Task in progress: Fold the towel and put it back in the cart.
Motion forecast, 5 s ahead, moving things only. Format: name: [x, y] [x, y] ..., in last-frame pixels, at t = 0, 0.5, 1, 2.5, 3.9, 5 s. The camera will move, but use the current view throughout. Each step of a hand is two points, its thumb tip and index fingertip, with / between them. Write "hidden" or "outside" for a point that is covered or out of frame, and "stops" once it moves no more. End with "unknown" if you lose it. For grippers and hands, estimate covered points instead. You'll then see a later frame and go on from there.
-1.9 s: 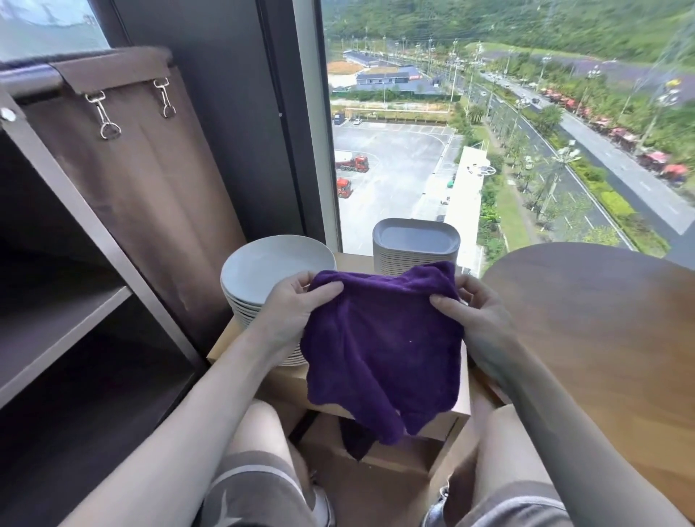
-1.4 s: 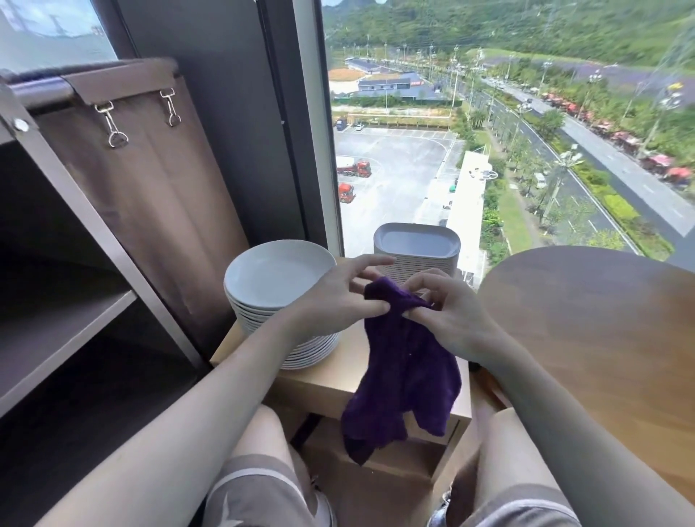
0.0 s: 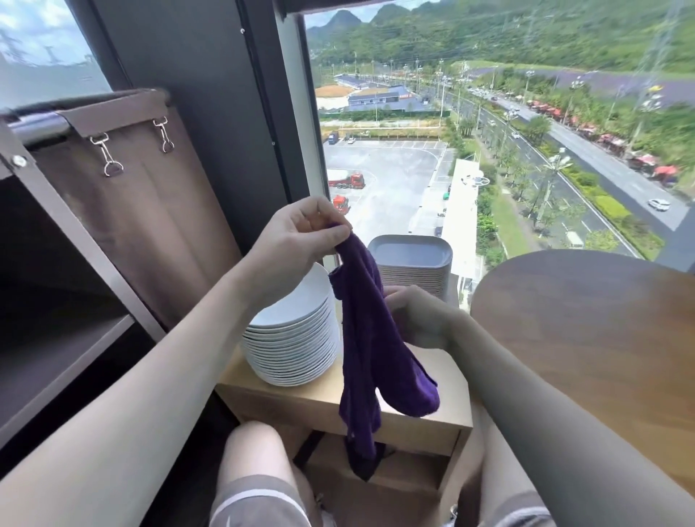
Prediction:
purple towel: [371, 337] [377, 324] [395, 352] [376, 352] [345, 290] [391, 188]
left hand: [344, 234]/[342, 232] [324, 282]/[340, 267] [335, 297]/[363, 269] [352, 262]/[367, 280] [309, 200]/[319, 168] [236, 47]/[234, 54]
right hand: [377, 323]/[356, 315] [399, 268]/[383, 262] [396, 262]/[389, 250] [391, 290]/[390, 299] [388, 312]/[382, 319] [513, 66]/[502, 60]

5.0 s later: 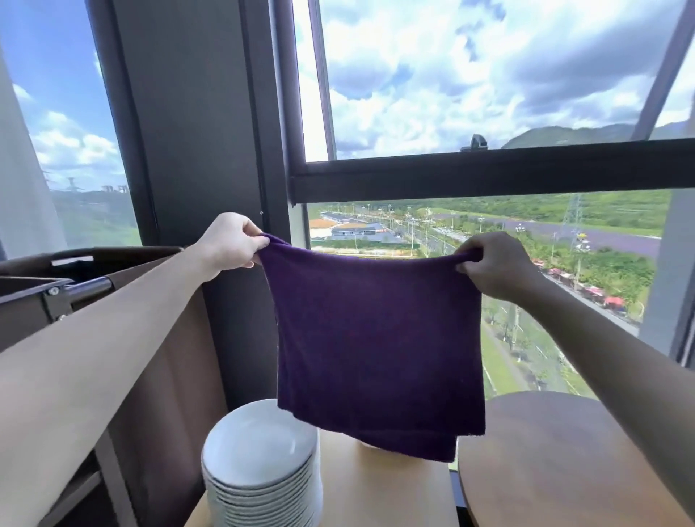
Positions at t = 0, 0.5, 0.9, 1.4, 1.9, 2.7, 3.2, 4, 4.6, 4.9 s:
purple towel: [378, 348] [371, 302] [392, 323] [355, 283] [348, 289] [352, 312] [334, 308] [221, 344] [208, 362] [253, 361]
left hand: [264, 241]/[261, 245] [260, 194]/[262, 195] [246, 205]/[255, 198] [327, 133]/[339, 141] [347, 173]/[358, 146] [270, 197]/[267, 175] [286, 164]/[346, 155] [156, 206]/[199, 177] [153, 222]/[191, 198] [192, 261]/[227, 240]
right hand: [462, 266]/[454, 261] [475, 233]/[483, 225] [470, 216]/[479, 206] [394, 168]/[365, 139] [334, 149]/[375, 164] [413, 201]/[430, 180] [392, 234]/[406, 207] [265, 320]/[267, 320] [219, 367]/[209, 363] [291, 341]/[273, 341]

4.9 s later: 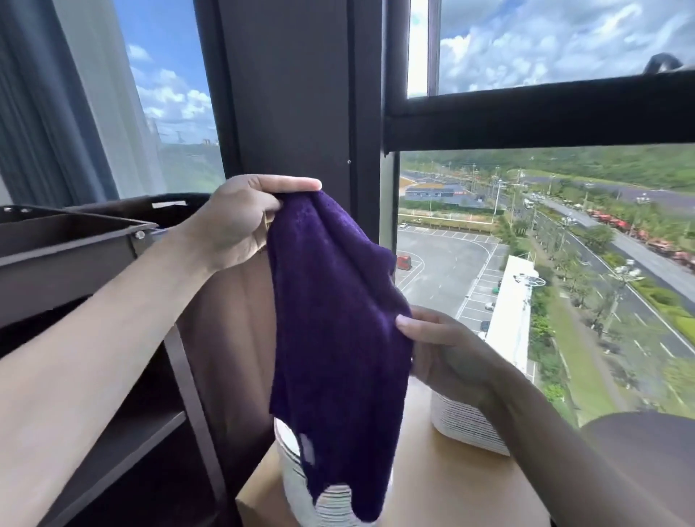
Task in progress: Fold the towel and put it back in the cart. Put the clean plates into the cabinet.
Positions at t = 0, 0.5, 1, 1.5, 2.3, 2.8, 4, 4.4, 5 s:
purple towel: [339, 342] [447, 336] [507, 258] [415, 262] [186, 273] [15, 221] [16, 334] [16, 334] hidden
stack of round white plates: [291, 451] [291, 451] [291, 451] [291, 451] [291, 451] [291, 451] [291, 451] [291, 451] [349, 460]
left hand: [276, 216]/[317, 192] [388, 265]/[402, 263] [435, 175]/[513, 212] [414, 137]/[403, 140] [59, 79]/[59, 74] outside [180, 229]/[189, 215] [320, 366]/[325, 331] [299, 441]/[287, 436]
right hand: [387, 327]/[364, 322] [465, 227]/[445, 226] [529, 105]/[508, 116] [484, 151]/[490, 175] [240, 113]/[235, 108] [46, 116]/[20, 86] [279, 255]/[258, 244] [430, 381]/[412, 372] [369, 407]/[382, 400]

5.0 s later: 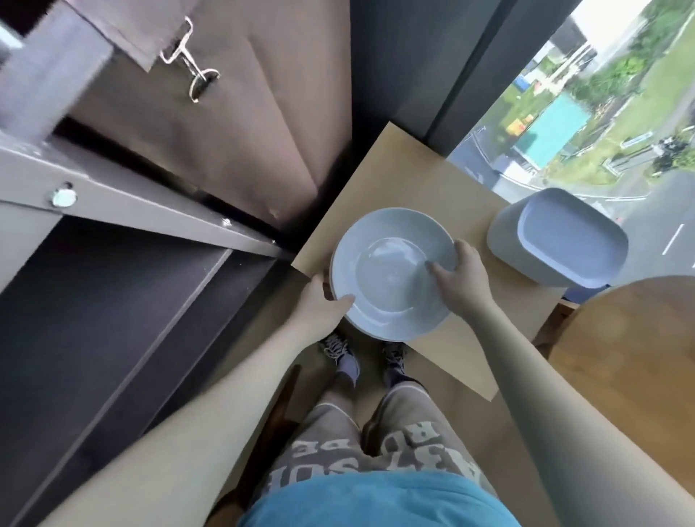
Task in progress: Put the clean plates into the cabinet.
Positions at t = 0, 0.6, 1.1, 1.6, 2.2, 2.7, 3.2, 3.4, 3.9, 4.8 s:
stack of round white plates: [393, 273] [394, 274] [395, 275] [397, 276] [400, 277] [397, 274] [396, 274] [397, 276] [394, 276] [411, 274]
left hand: [353, 295]/[338, 270] [352, 300]/[351, 288] [354, 297]/[355, 286] [357, 296]/[352, 285] [360, 299]/[353, 283] [359, 312]/[347, 286] [360, 310]/[353, 288] [360, 309]/[353, 288] [360, 313]/[348, 287] [368, 296]/[353, 263]
right hand: [431, 263]/[447, 245] [447, 284]/[433, 271] [440, 275]/[439, 260] [438, 267]/[442, 252] [434, 260]/[439, 247] [430, 253]/[434, 239] [430, 258]/[432, 240] [434, 262]/[445, 236] [422, 260]/[426, 240] [448, 275]/[428, 259]

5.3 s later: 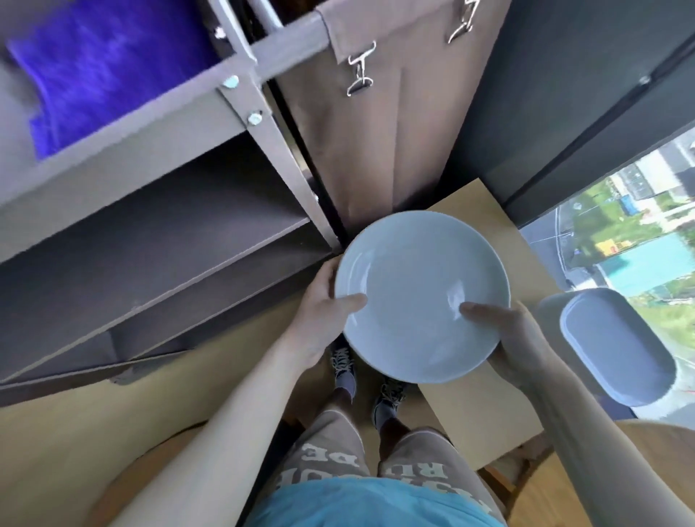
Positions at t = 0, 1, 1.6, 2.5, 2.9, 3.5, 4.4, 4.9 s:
stack of round white plates: [422, 297] [205, 227] [219, 207] [212, 185] stops
left hand: [365, 298]/[360, 258] [160, 253]/[159, 245] [164, 198]/[161, 185] [234, 286]/[225, 273] [379, 299]/[367, 278] [388, 297]/[382, 294] [387, 298]/[376, 285] [388, 300]/[385, 282]
right hand: [461, 312]/[447, 292] [235, 206]/[241, 194] [229, 166]/[231, 158] [312, 277]/[317, 247] [460, 324]/[457, 303] [454, 306]/[459, 301] [451, 304]/[463, 292] [461, 312]/[468, 300]

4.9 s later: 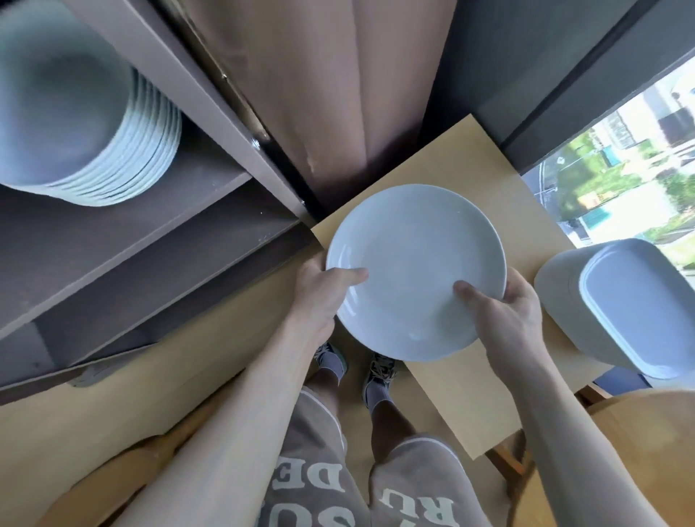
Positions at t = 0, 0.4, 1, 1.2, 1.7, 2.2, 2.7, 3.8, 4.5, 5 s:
stack of round white plates: [416, 272] [283, 305] outside outside outside outside outside stops
stack of round white plates: hidden [418, 243] [418, 243] [418, 243] [418, 243] [418, 243] [418, 243] [403, 272] [208, 364] outside
left hand: [364, 276]/[360, 253] [219, 319]/[211, 293] outside outside outside outside [102, 335]/[95, 315] [363, 293]/[360, 275] [170, 417]/[152, 406] outside
right hand: [458, 284]/[467, 268] [330, 293]/[338, 277] [17, 305]/[22, 285] outside outside outside [156, 300]/[160, 258] [444, 287]/[444, 278] [246, 346]/[252, 325] outside

